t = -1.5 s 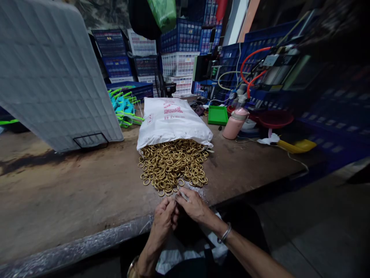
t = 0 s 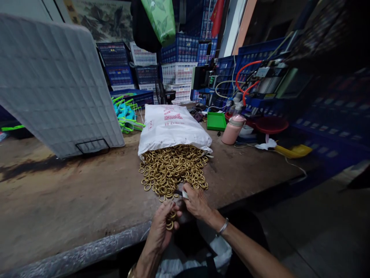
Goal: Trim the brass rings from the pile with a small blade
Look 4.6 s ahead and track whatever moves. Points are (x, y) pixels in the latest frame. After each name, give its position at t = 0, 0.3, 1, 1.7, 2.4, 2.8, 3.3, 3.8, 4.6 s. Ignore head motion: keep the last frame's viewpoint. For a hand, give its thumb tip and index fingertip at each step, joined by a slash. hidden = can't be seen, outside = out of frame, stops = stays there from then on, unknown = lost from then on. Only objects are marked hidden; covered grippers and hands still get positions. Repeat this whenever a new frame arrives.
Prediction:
small blade with white handle: (183, 194) (184, 199) (186, 197) (183, 193) (181, 191) (183, 188) (192, 187) (189, 187) (185, 186)
left hand: (173, 203)/(174, 203) (176, 202)/(178, 207) (176, 202)/(176, 210) (174, 206)/(175, 214) (170, 205)/(171, 207) (170, 203)/(170, 208) (175, 193)/(175, 194) (179, 190)/(179, 195) (178, 191)/(177, 195)
right hand: (187, 197)/(183, 193) (180, 202)/(178, 201) (182, 197)/(183, 205) (187, 198)/(183, 196) (181, 193)/(180, 190) (183, 190)/(182, 191) (185, 186)/(187, 192) (181, 189)/(182, 194) (178, 187)/(180, 194)

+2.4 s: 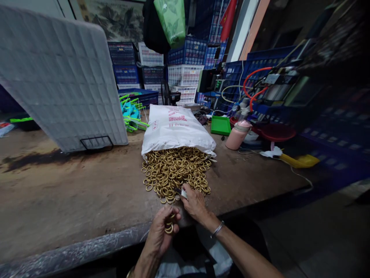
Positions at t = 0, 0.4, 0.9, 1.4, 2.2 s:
small blade with white handle: (183, 193) (184, 190) (195, 191) (191, 190) (187, 188)
left hand: (172, 207)/(173, 209) (172, 205)/(172, 210) (178, 195)/(177, 197) (182, 193)/(181, 197) (181, 194)/(180, 197)
right hand: (183, 195)/(182, 192) (184, 192)/(184, 194) (188, 189)/(189, 195) (183, 191)/(184, 196) (181, 189)/(182, 196)

